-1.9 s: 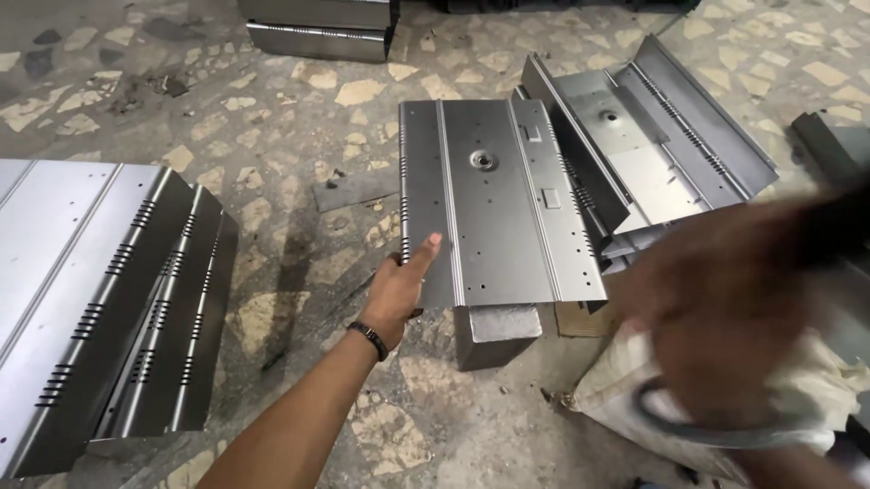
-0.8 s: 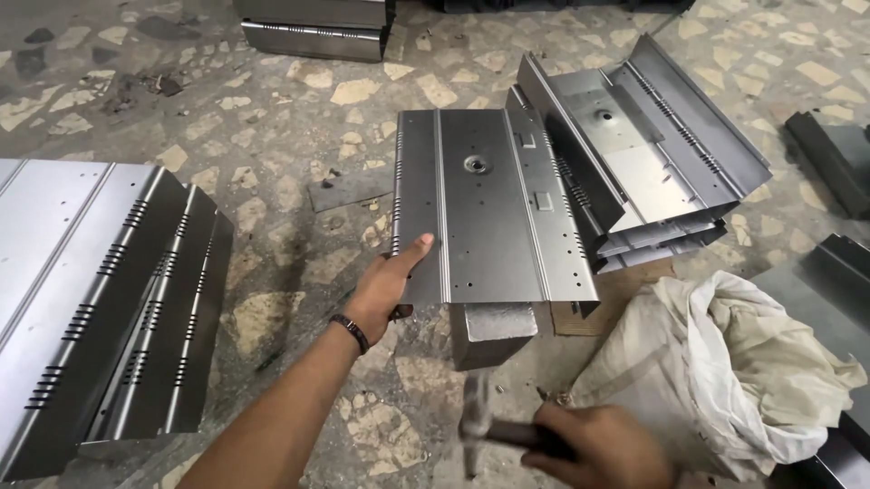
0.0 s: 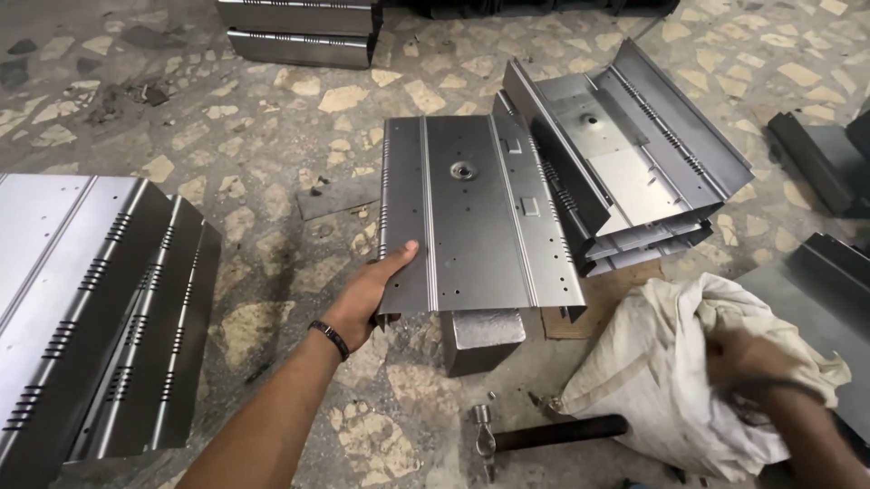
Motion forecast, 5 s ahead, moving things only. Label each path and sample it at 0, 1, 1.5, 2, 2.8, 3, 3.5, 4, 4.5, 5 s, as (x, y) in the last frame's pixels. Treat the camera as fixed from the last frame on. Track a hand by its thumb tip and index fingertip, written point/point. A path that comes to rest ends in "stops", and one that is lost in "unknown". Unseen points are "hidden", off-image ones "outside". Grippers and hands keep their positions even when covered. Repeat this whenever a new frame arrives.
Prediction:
grey vented sheet-metal panel: (473, 213) (464, 195) (464, 195) (464, 193) (464, 193) (464, 193) (464, 193) (462, 193) (464, 192) (427, 219)
left hand: (411, 245)/(422, 272) (387, 206)/(395, 236) (383, 206)/(392, 235) (384, 207)/(393, 237) (383, 205)/(394, 235) (383, 205)/(392, 233) (385, 206)/(392, 233) (383, 205)/(390, 234) (390, 205)/(392, 232) (350, 254)/(342, 270)
right hand: (708, 350)/(710, 346) (721, 328)/(727, 331) (518, 268)/(515, 262) (503, 253)/(497, 229) (503, 296)/(508, 268) (521, 272)/(530, 255) (506, 300)/(514, 282) (505, 308)/(512, 293) (548, 216)/(562, 227) (535, 279)/(536, 268)

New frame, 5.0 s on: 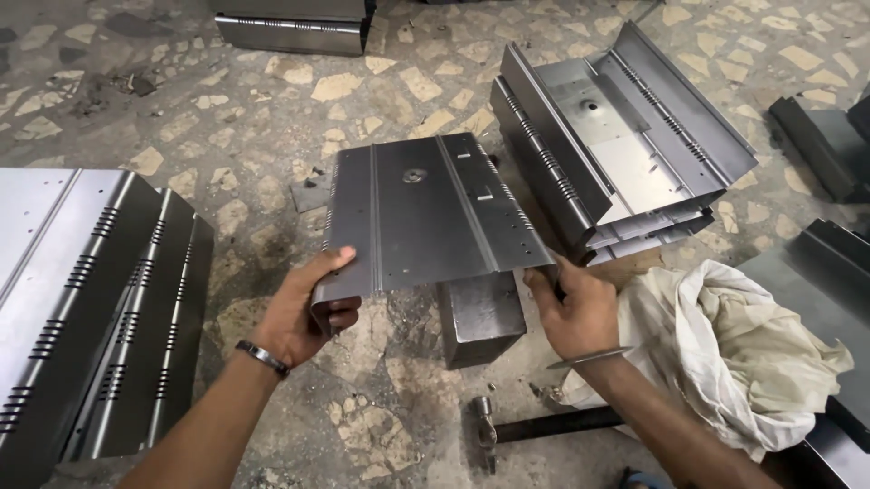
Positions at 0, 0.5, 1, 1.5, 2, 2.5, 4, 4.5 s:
left hand: (345, 248)/(337, 264) (339, 252)/(334, 265) (340, 263)/(340, 275) (338, 273)/(348, 278) stops
right hand: (535, 270)/(536, 259) (533, 315)/(528, 270) (535, 284)/(521, 287) (533, 295)/(520, 290) stops

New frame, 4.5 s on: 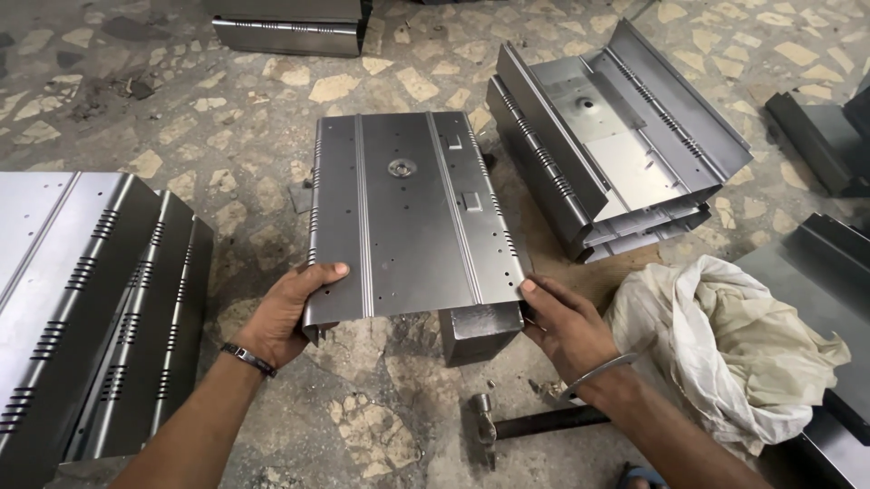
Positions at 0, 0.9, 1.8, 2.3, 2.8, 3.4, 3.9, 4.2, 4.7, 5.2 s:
ball-peen hammer with black handle: (534, 424) (534, 424) (534, 424) (534, 424) (534, 424) (534, 424) (534, 424) (534, 424) (534, 424) (525, 449)
left hand: (338, 267)/(345, 274) (338, 263)/(346, 272) (338, 267)/(347, 259) (337, 270)/(345, 262) (338, 268)/(344, 260) (338, 268)/(342, 256) (341, 267)/(346, 261) (340, 267)/(348, 261) (341, 270)/(348, 256) (343, 269)/(347, 253)
right hand: (531, 286)/(515, 282) (530, 286)/(513, 281) (527, 289)/(514, 280) (528, 293)/(516, 281) (528, 293)/(514, 281) (527, 292)/(515, 279) (528, 291)/(516, 280) (528, 292)/(516, 279) (539, 312)/(525, 318) (534, 470)/(544, 454)

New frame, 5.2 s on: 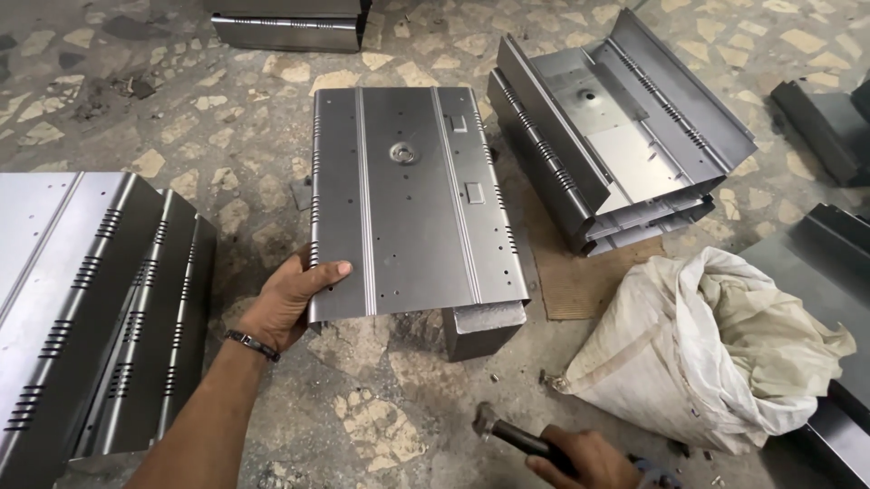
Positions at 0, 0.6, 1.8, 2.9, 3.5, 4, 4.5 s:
ball-peen hammer with black handle: (527, 443) (561, 302) (588, 315) (558, 401) stops
left hand: (344, 265)/(349, 249) (344, 265)/(346, 245) (343, 264)/(351, 247) (344, 261)/(348, 271) (334, 229)/(341, 248) (340, 266)/(348, 282) (346, 274)/(353, 274)
right hand: (537, 464)/(547, 447) (554, 332)/(574, 360) (576, 372)/(603, 377) (563, 337)/(551, 347) (535, 205)/(515, 222) (536, 263)/(514, 263) (532, 270)/(508, 271)

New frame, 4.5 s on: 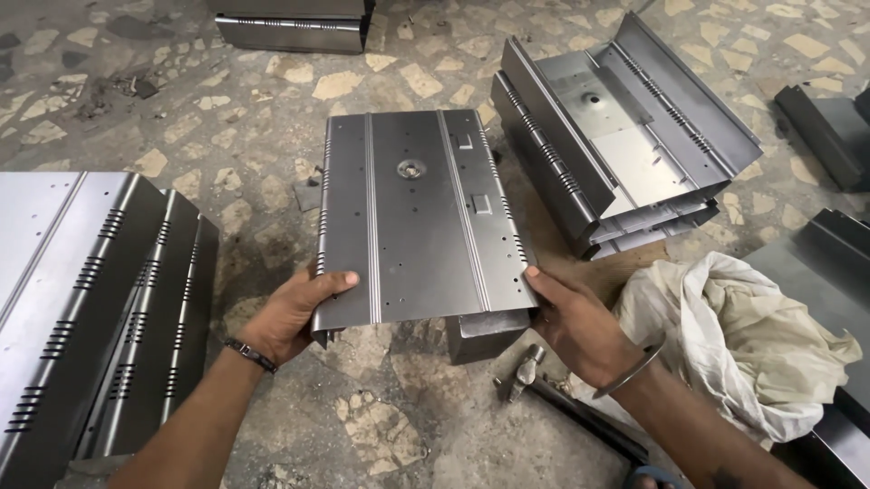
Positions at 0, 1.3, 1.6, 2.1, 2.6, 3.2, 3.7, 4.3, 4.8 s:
ball-peen hammer with black handle: (561, 405) (561, 405) (561, 405) (561, 405) (561, 405) (561, 405) (555, 399) (577, 368) (563, 253)
left hand: (349, 275)/(355, 275) (347, 277)/(354, 275) (348, 278)/(355, 275) (354, 273)/(359, 274) (356, 253)/(366, 266) (361, 264)/(362, 269) (358, 264)/(358, 258) stops
right hand: (536, 272)/(511, 273) (535, 274)/(512, 278) (535, 275)/(513, 279) (533, 273)/(507, 274) (529, 274)/(508, 272) (542, 293)/(526, 296) (559, 418)/(565, 388) (581, 414)/(576, 390) (561, 306)/(580, 314)

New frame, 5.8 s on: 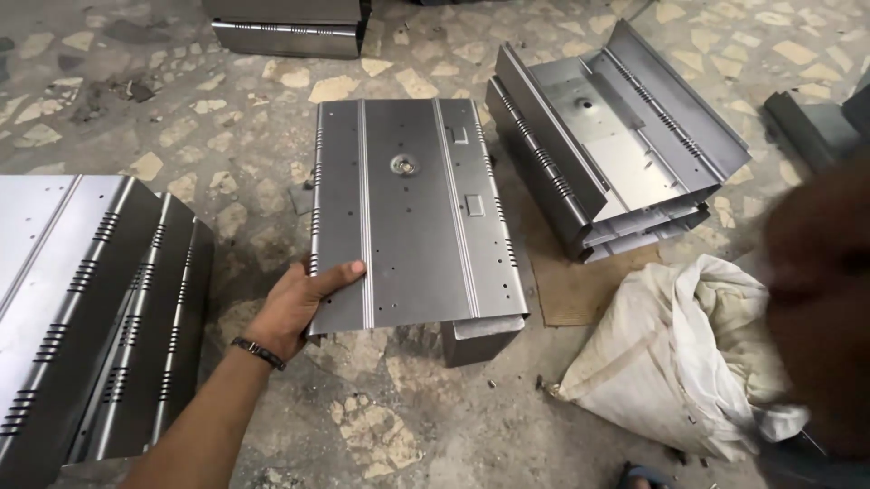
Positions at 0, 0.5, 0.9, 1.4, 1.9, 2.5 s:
grey vented sheet-metal panel: (409, 212) (413, 220) (419, 222) (363, 241) (340, 281) (340, 278)
ball-peen hammer with black handle: (579, 296) (593, 313) (561, 381) stops
left hand: (358, 266)/(355, 261) (358, 266)/(366, 276) (371, 246)/(342, 249) (351, 250)/(324, 232) (346, 279)/(296, 257) (412, 273)/(394, 259)
right hand: (578, 332)/(594, 335) (587, 371)/(604, 387) (572, 412)/(583, 377) (537, 443)/(537, 406) (535, 433)/(536, 402) (536, 427)/(538, 403)

